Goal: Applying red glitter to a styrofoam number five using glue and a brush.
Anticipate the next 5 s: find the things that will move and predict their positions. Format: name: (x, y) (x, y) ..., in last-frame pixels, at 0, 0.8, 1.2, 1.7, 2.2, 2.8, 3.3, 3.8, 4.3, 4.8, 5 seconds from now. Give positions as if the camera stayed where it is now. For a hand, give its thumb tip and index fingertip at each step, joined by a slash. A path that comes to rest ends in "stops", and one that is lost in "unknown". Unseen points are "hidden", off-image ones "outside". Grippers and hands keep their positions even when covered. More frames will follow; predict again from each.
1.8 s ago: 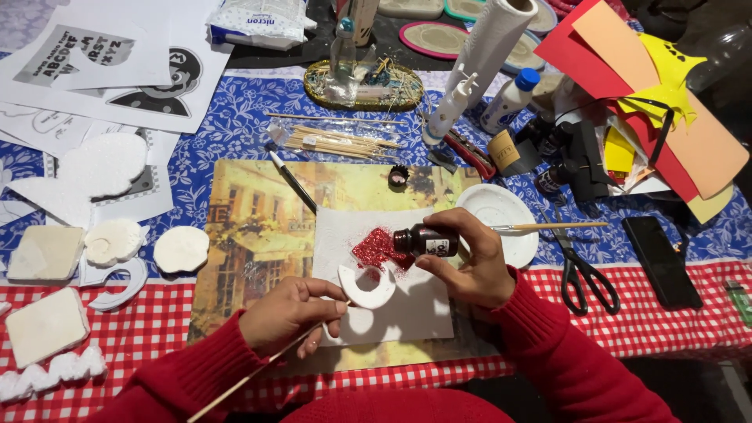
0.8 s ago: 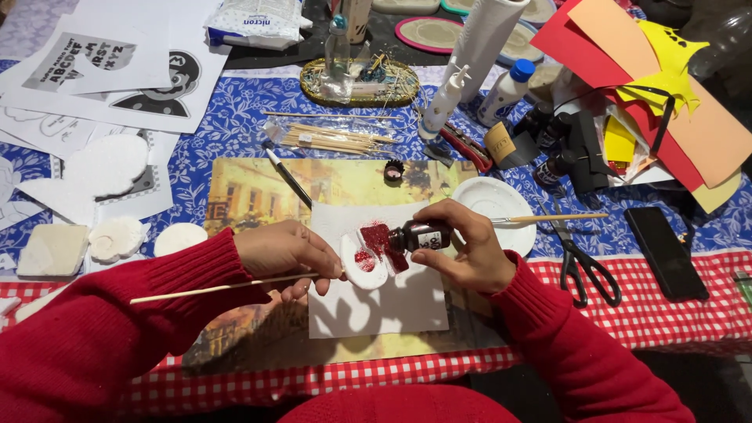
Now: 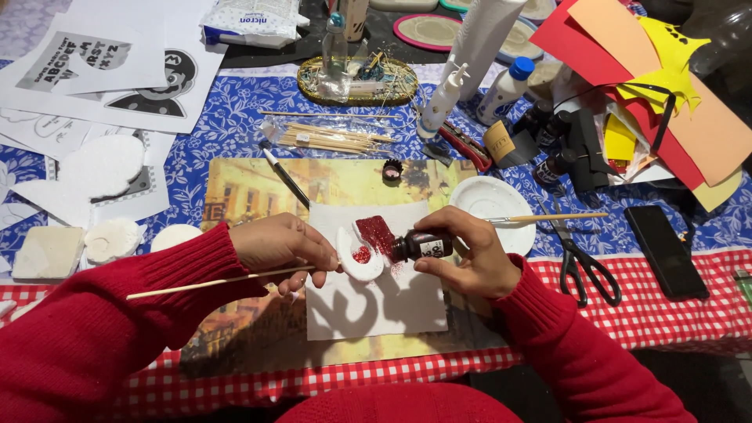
styrofoam number five on a wooden skewer: (365, 254) (366, 254) (367, 253) (369, 255) (379, 262) (379, 271) (378, 275) (379, 273) (377, 267) (375, 248) (376, 243)
left hand: (329, 260)/(332, 270) (330, 261)/(334, 271) (332, 260)/(335, 270) (330, 264)/(335, 272) (340, 274)/(346, 280) (333, 285)/(347, 290) (330, 290)/(345, 293) (333, 288)/(347, 292) (338, 282)/(347, 286) (339, 276)/(348, 272) (339, 271)/(346, 269)
right hand: (420, 267)/(419, 230) (425, 269)/(425, 230) (423, 267)/(422, 227) (427, 264)/(429, 226) (423, 263)/(426, 225) (428, 267)/(433, 214) (428, 274)/(429, 233) (427, 274)/(428, 230) (424, 273)/(426, 232) (422, 262)/(429, 222) (421, 262)/(428, 224)

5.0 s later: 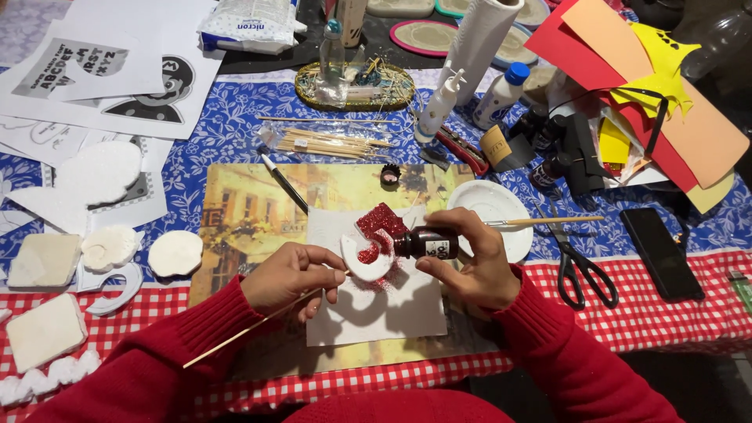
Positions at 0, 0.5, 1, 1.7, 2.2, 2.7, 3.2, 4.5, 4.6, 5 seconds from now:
small dark bottle of red glitter: (428, 243) (428, 244) (430, 246) (428, 248) (421, 252) (418, 252) (415, 254) (431, 251) (431, 252) (435, 241)
right hand: (420, 266)/(427, 229) (421, 265)/(432, 223) (422, 267)/(429, 228) (423, 269)/(428, 231) (417, 273)/(418, 235) (411, 278)/(415, 237) (407, 274)/(413, 236) (425, 272)/(431, 234) (426, 272)/(431, 231) (428, 258)/(438, 215)

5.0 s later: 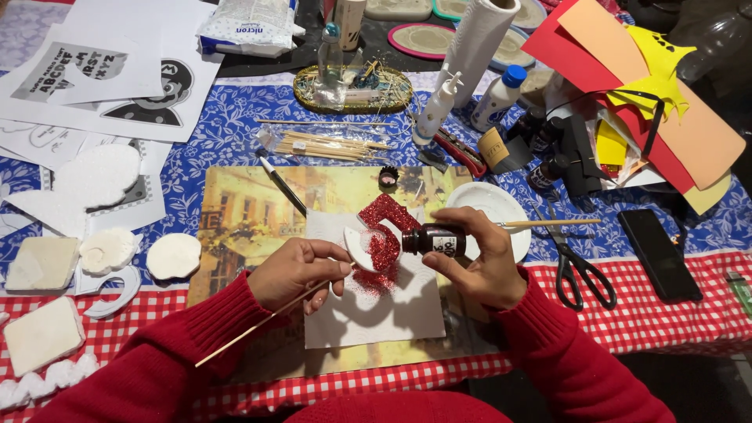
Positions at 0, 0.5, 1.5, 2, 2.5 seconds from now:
styrofoam number five on a wooden skewer: (380, 236) (380, 246) (370, 244) (368, 252) (369, 240)
small dark bottle of red glitter: (435, 241) (426, 240) (437, 264) (445, 264) (443, 266)
left hand: (343, 268)/(351, 269) (349, 279)/(356, 278) (337, 281)/(340, 275) stops
right hand: (428, 258)/(438, 215) (418, 259)/(426, 223) (433, 284)/(443, 247) (442, 279)/(456, 253) (432, 280)/(437, 247)

